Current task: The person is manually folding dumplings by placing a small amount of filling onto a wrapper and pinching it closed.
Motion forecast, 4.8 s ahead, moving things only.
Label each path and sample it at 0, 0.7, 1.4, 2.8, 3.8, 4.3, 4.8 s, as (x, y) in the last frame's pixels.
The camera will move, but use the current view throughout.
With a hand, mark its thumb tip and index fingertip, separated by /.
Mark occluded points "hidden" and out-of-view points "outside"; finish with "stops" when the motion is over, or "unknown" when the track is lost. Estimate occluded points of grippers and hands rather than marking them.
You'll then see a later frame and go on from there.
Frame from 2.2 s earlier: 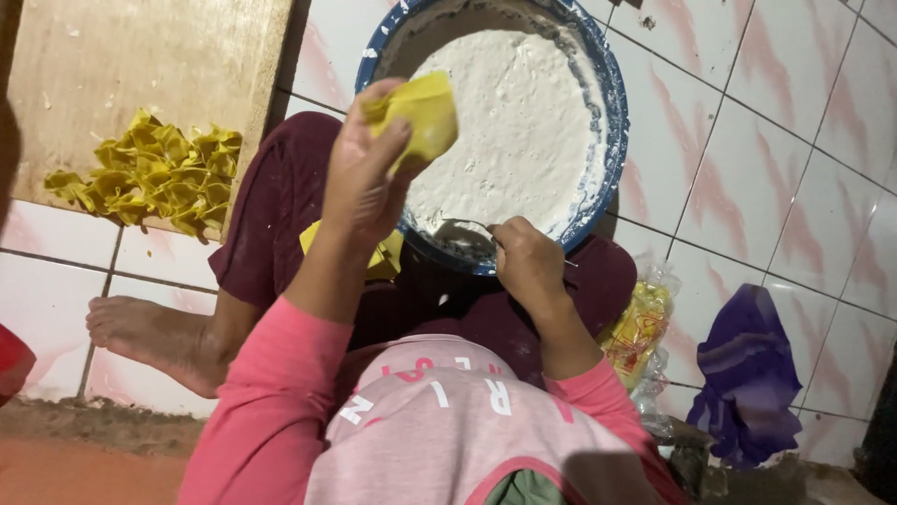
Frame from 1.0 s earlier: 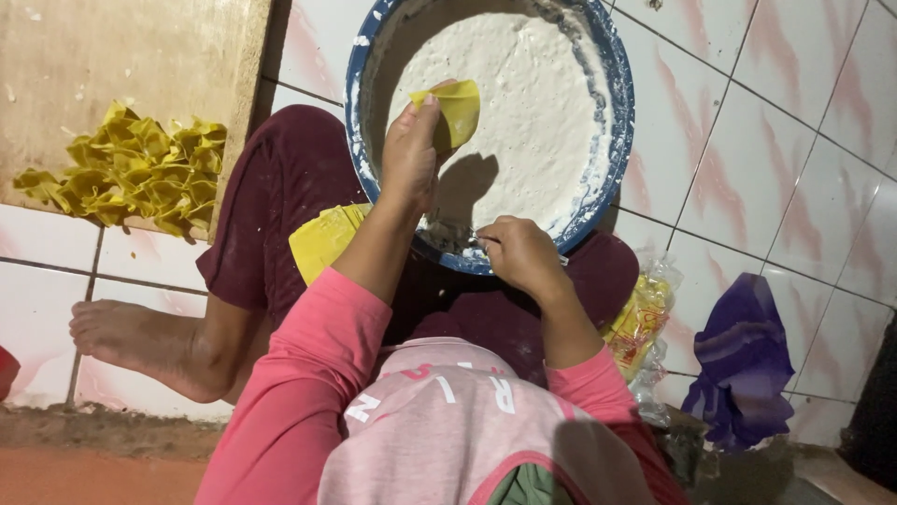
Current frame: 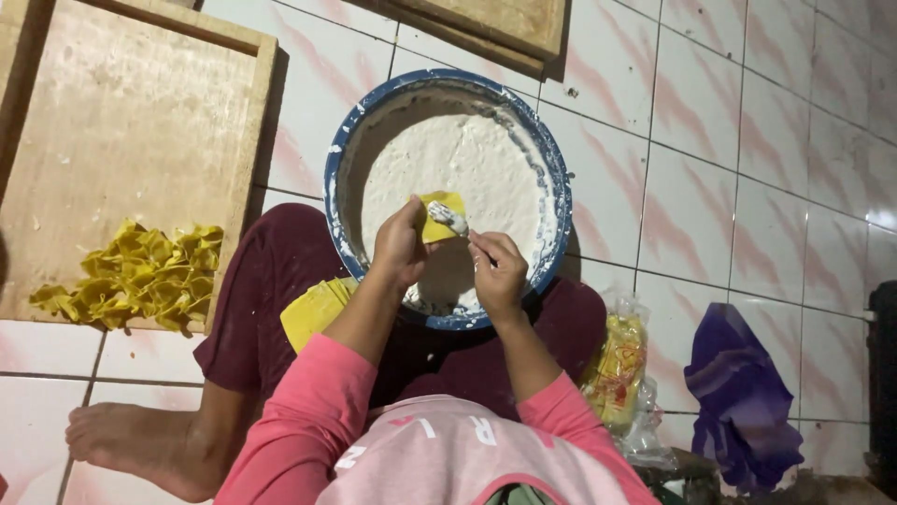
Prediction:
metal fork: (462, 229) (485, 239) (488, 232) (479, 241) (510, 234) (496, 241) (494, 240)
yellow dumpling wrapper: (442, 215) (453, 222) (452, 214) (468, 250) (485, 240) (480, 248) (479, 251)
left hand: (414, 195)/(425, 201) (435, 198)/(443, 209) (419, 193)/(435, 201) (470, 219)/(480, 248) (477, 238)/(485, 228) (479, 240)/(478, 235) (478, 243)/(475, 237)
right hand: (469, 243)/(467, 232) (501, 248)/(494, 237) (498, 245)/(497, 235) (476, 245)/(480, 242) (487, 242)/(494, 242) (479, 246)/(485, 243) (479, 243)/(487, 243)

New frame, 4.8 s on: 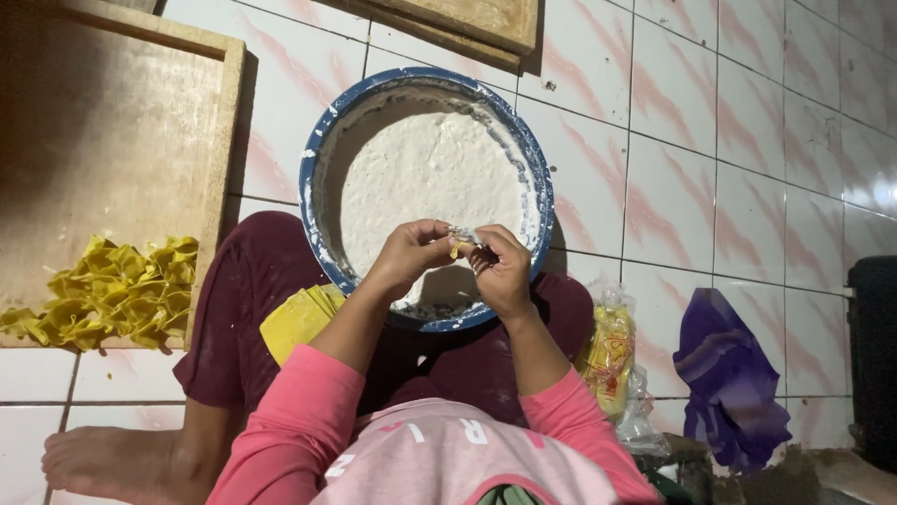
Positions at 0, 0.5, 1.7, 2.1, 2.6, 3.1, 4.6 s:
metal fork: (472, 238) (485, 229) (486, 217) (483, 219) (479, 226) (468, 236) (447, 243)
yellow dumpling wrapper: (458, 250) (459, 239) (463, 232) (470, 236) (469, 236) (441, 230) hidden
left hand: (457, 242)/(455, 236) (454, 238)/(456, 234) (451, 241)/(451, 231) (456, 247)/(469, 225) (458, 249)/(465, 219) (439, 231)/(442, 210) (167, 216)/(166, 213)
right hand: (457, 242)/(466, 242) (480, 235)/(475, 233) (459, 246)/(470, 232) (472, 243)/(470, 232) (468, 244)/(466, 236) (465, 245)/(467, 241) (455, 254)/(457, 246)

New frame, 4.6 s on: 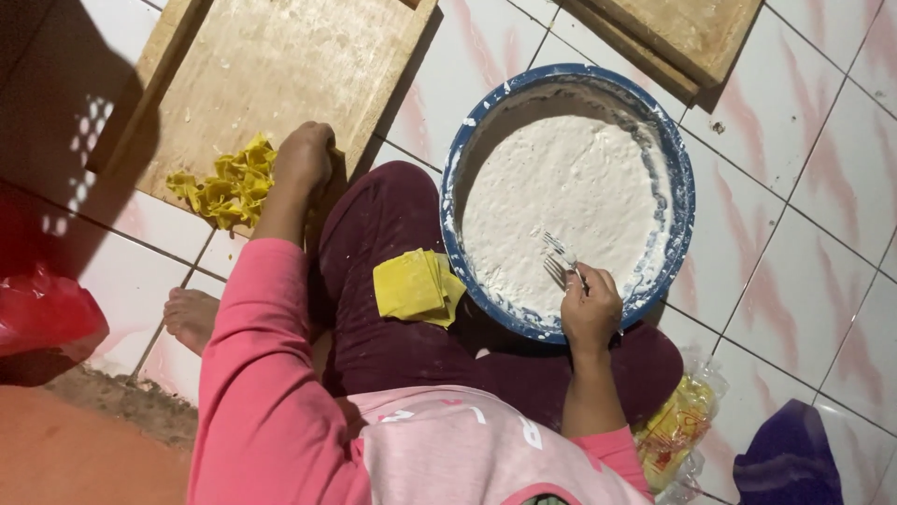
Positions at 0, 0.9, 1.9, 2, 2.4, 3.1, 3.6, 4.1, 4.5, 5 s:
metal fork: (568, 261) (565, 258) (515, 281) (526, 279) (544, 294) (540, 296) (547, 304) (600, 252) (590, 263) (596, 264)
yellow dumpling wrapper: hidden (430, 278) (415, 276) (393, 268) (410, 251) (444, 255) (453, 253) (568, 244) (560, 241) (552, 235)
left hand: (328, 150)/(329, 146) (435, 303)/(433, 291) (392, 272)/(400, 276) (371, 265)/(379, 265) (383, 261)/(387, 242) (425, 244)/(426, 257) (426, 242)/(430, 265) (556, 235)/(551, 238) (543, 228)/(551, 228) (537, 217)/(541, 228)
right hand: (572, 274)/(577, 267) (573, 272)/(575, 263) (509, 295)/(513, 286) (528, 299)/(531, 284) (564, 304)/(552, 294) (557, 306)/(548, 306) (561, 311)/(552, 305) (602, 278)/(605, 269) (593, 280)/(595, 270) (607, 282)/(609, 271)

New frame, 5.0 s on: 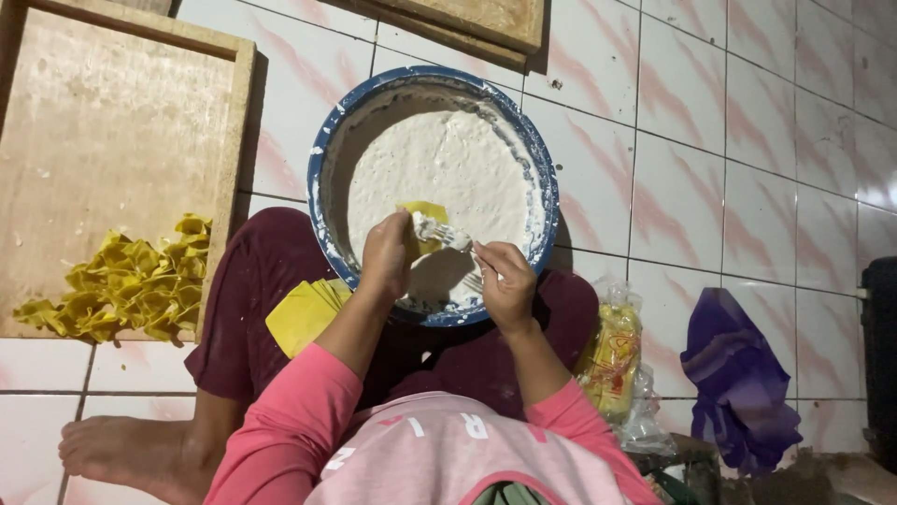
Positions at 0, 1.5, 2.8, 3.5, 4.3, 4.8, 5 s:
metal fork: (460, 241) (448, 244) (473, 243) (470, 243) (481, 227) (489, 216) (482, 215)
yellow dumpling wrapper: (425, 227) (445, 235) (460, 249) (460, 248) (462, 233) (463, 230) (466, 225)
left hand: (403, 215)/(413, 225) (419, 214)/(436, 221) (457, 240)/(458, 235) (456, 240)/(451, 238) (452, 227)/(450, 224) (455, 231)/(451, 223) (456, 235)/(455, 224)
right hand: (478, 254)/(472, 243) (458, 255)/(456, 239) (465, 251)/(463, 248) (463, 247)/(461, 243) (481, 236)/(473, 234) (477, 229)/(472, 234) (451, 236)/(461, 231)

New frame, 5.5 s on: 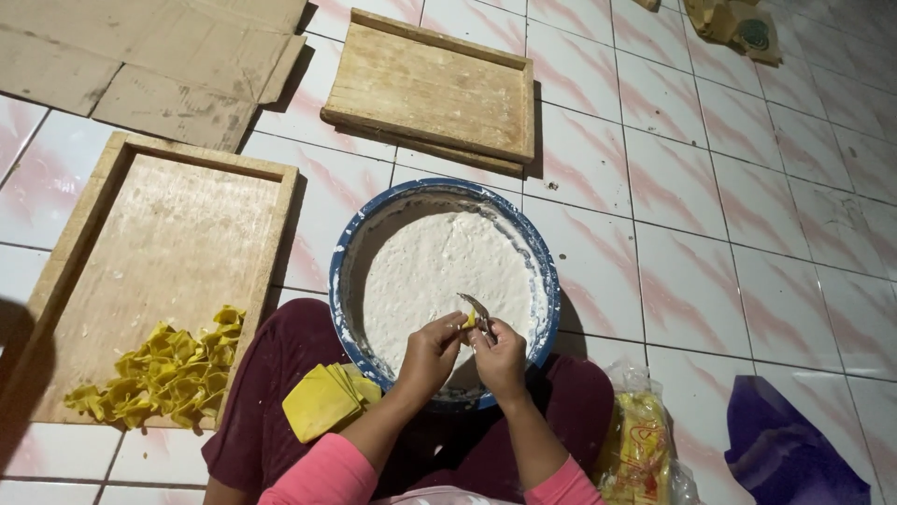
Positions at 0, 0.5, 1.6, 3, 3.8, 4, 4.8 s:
metal fork: (481, 316) (482, 319) (473, 331) (459, 334) (407, 353) stops
yellow dumpling wrapper: (468, 321) (453, 329) (238, 329) (166, 341) stops
left hand: (460, 337)/(467, 321) (452, 338)/(458, 318) (232, 340)/(224, 322) (244, 329)/(227, 307) (389, 398)/(381, 315) (380, 389)/(377, 313) (364, 369)/(366, 310)
right hand: (469, 332)/(472, 326) (477, 328)/(476, 325) (473, 364)/(472, 343) (461, 361)/(456, 349) (419, 370)/(407, 365) stops

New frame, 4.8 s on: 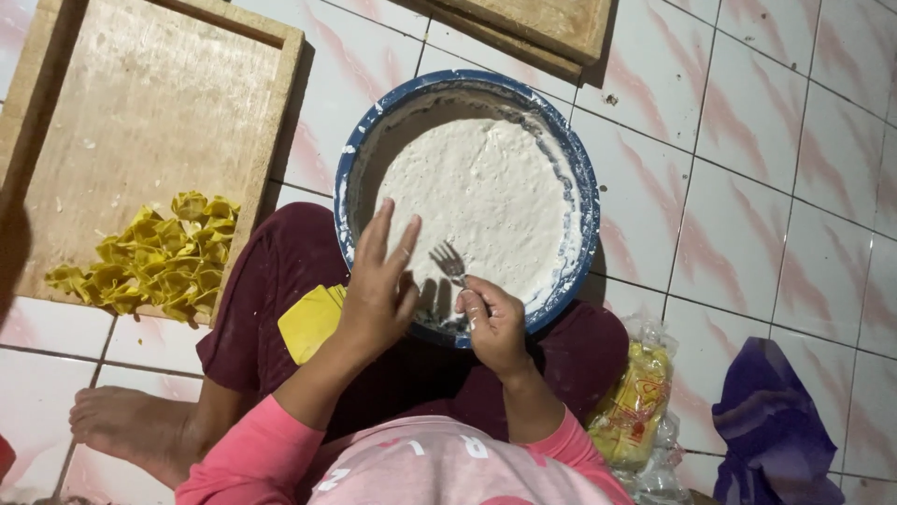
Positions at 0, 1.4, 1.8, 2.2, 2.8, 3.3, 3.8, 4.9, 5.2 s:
metal fork: (455, 272) (465, 272) (427, 287) (409, 280) (370, 290) (364, 284) (367, 279) (361, 293) (358, 293)
yellow dumpling wrapper: (310, 323) (310, 323) (310, 323) (326, 312) (323, 296) (323, 307) (242, 294) (331, 327) (330, 327)
left hand: (404, 277)/(420, 216) (347, 333)/(332, 303) (329, 315)/(324, 309) (311, 316)/(316, 311) (303, 314)/(306, 308) (316, 319)/(317, 312) (222, 304)/(220, 300) (330, 327)/(335, 316) (330, 327)/(335, 316)
right hand: (465, 291)/(455, 285) (476, 291)/(468, 282) (437, 308)/(429, 302) (398, 315)/(400, 306) (347, 319)/(358, 315) (337, 303)/(350, 295) (345, 317)/(357, 302) (343, 323)/(343, 317) (345, 326)/(346, 321)

